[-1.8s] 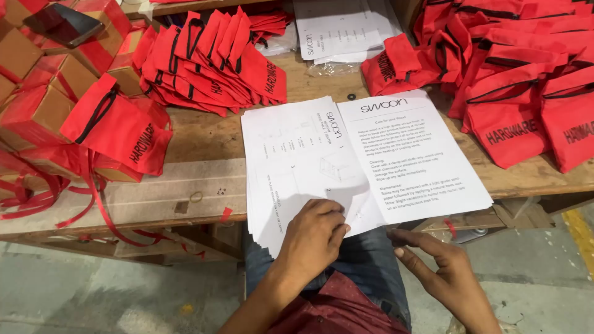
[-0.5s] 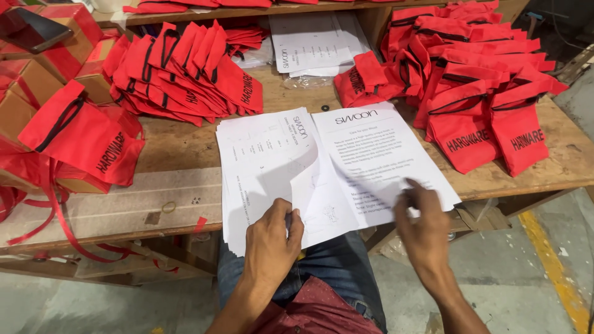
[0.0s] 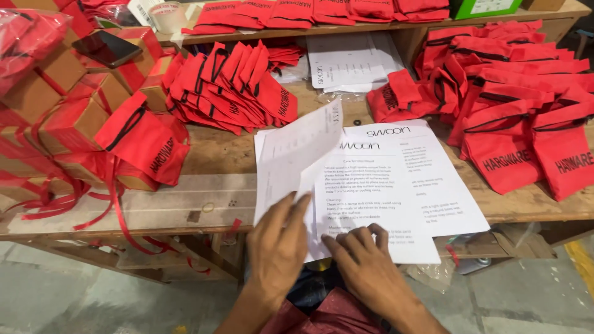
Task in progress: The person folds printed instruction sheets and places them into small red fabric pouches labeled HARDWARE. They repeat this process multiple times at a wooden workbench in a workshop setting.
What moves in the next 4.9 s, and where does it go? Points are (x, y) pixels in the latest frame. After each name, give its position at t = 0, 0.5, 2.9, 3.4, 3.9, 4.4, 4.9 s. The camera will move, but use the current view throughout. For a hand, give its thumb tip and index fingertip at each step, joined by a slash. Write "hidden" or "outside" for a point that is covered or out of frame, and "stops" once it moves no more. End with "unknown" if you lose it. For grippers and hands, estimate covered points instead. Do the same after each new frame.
white assembly diagram sheet: (299, 162) (331, 186) (295, 153) (321, 178) (322, 170) (294, 146) (302, 148)
white care instruction sheet: (371, 195) (390, 230) (300, 166) (341, 190) (333, 177) (297, 145) (307, 152)
left hand: (298, 213)/(304, 195) (348, 242)/(370, 222) (261, 185)/(248, 167) (245, 167)/(221, 152) (234, 167)/(227, 153) (275, 178)/(286, 168) (281, 194)/(298, 164)
right hand: (341, 265)/(326, 237) (426, 260)/(433, 254) (379, 151)/(382, 136) (370, 151)/(384, 133) (382, 140)/(379, 138) (320, 191)/(310, 164) (303, 210)/(294, 171)

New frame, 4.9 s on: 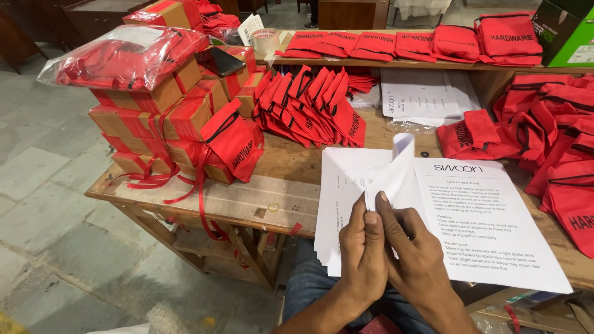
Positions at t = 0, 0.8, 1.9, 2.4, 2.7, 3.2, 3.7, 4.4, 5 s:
white care instruction sheet: (394, 181) (384, 198) (398, 202) (388, 218) (417, 250) (388, 241) (404, 228) (430, 295) (443, 264)
left hand: (370, 214)/(386, 190) (352, 174)/(359, 166) (360, 174)/(382, 158) (345, 181)/(365, 158) (434, 229)/(448, 220) (379, 230)/(387, 219) (342, 224)/(346, 215) (352, 268)/(375, 263) (380, 270)/(382, 257)
right hand: (377, 235)/(379, 196) (396, 184)/(394, 151) (403, 196)/(402, 177) (429, 201)/(424, 201) (423, 234)/(428, 222) (439, 274)/(437, 254) (450, 284)/(444, 236) (465, 261)/(453, 265) (526, 265)/(511, 239)

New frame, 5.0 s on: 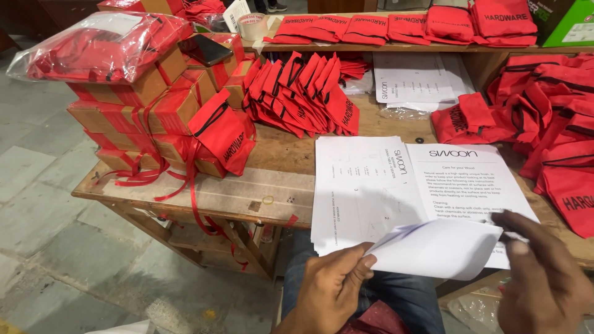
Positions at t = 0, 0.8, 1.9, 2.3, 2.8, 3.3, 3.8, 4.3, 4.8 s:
white care instruction sheet: (436, 249) (424, 276) (429, 290) (412, 300) (432, 293) (392, 228) (453, 205) (439, 216) (468, 232)
red HARDWARE fabric pouch: (223, 133) (223, 133) (223, 133) (223, 133) (223, 133) (223, 133) (223, 133) (233, 148) (306, 133)
left hand: (374, 258)/(376, 246) (393, 278)/(397, 264) (391, 272)/(391, 265) (397, 285)/(386, 283) (404, 308)/(391, 291) (358, 256)/(358, 250) (239, 160)/(239, 145) (237, 123)/(238, 104) (308, 121)/(311, 113)
right hand: (519, 245)/(504, 220) (420, 254)/(425, 241) (468, 240)/(459, 254) (413, 280)/(413, 258) (471, 254)/(463, 253) (502, 226)/(481, 209) (452, 241)/(454, 235) (437, 254)/(440, 241) (474, 273)/(469, 262)

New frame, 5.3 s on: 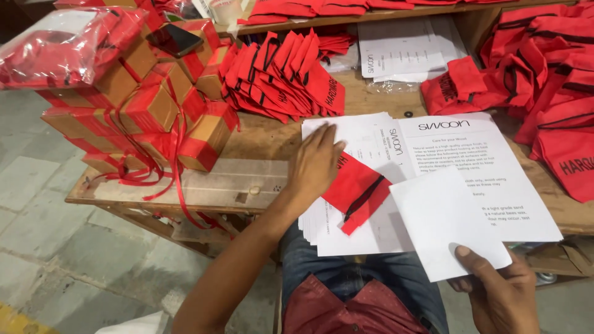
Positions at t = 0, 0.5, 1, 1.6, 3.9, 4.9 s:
white care instruction sheet: (447, 223) (433, 211) (445, 223) (414, 210) (386, 197) (383, 214)
red HARDWARE fabric pouch: (353, 186) (361, 180) (350, 175) (346, 179) (321, 177) (346, 182)
left hand: (344, 143)/(333, 127) (355, 172)/(347, 144) (372, 202)/(369, 192) (364, 192)/(363, 193) (370, 187)/(373, 180) (346, 214)/(341, 194)
right hand: (464, 254)/(465, 241) (455, 236)/(448, 227) (468, 242)/(462, 235) (434, 227)/(433, 222) (401, 198)/(404, 195) (401, 201)/(401, 209)

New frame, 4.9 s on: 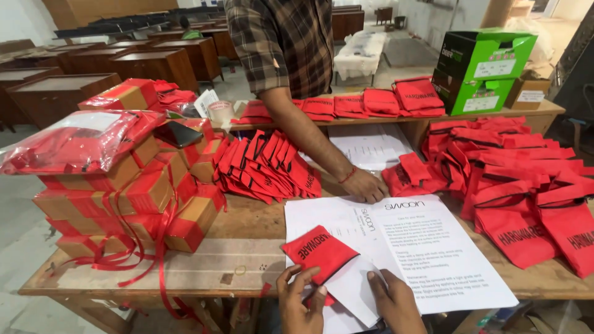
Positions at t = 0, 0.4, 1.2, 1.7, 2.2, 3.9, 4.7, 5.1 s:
white care instruction sheet: (357, 289) (355, 284) (365, 290) (363, 285) (364, 270) hidden hidden hidden
left hand: (323, 291)/(317, 271) (330, 294)/(326, 274) (342, 271)/(346, 268) (348, 281)/(354, 272) (349, 275)/(356, 264) (337, 273)/(345, 257) (336, 287)/(341, 253) (338, 287)/(341, 254)
right hand: (371, 274)/(373, 283) (368, 269)/(372, 276) (372, 293)/(373, 293) (362, 282)/(366, 289) (356, 270)/(365, 281) unknown

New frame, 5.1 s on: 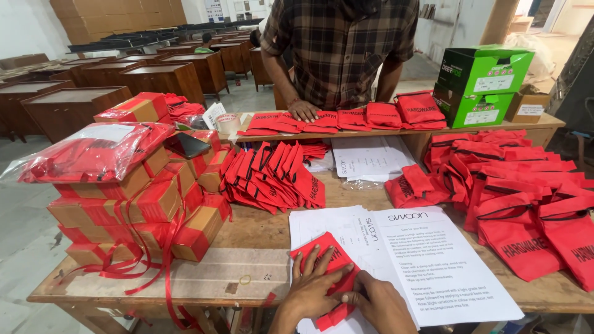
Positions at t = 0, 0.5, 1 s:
left hand: (347, 301)/(350, 267) (350, 295)/(353, 283) (348, 308)/(333, 304)
right hand: (344, 294)/(358, 285) (358, 283)/(364, 273) (371, 282)/(370, 272)

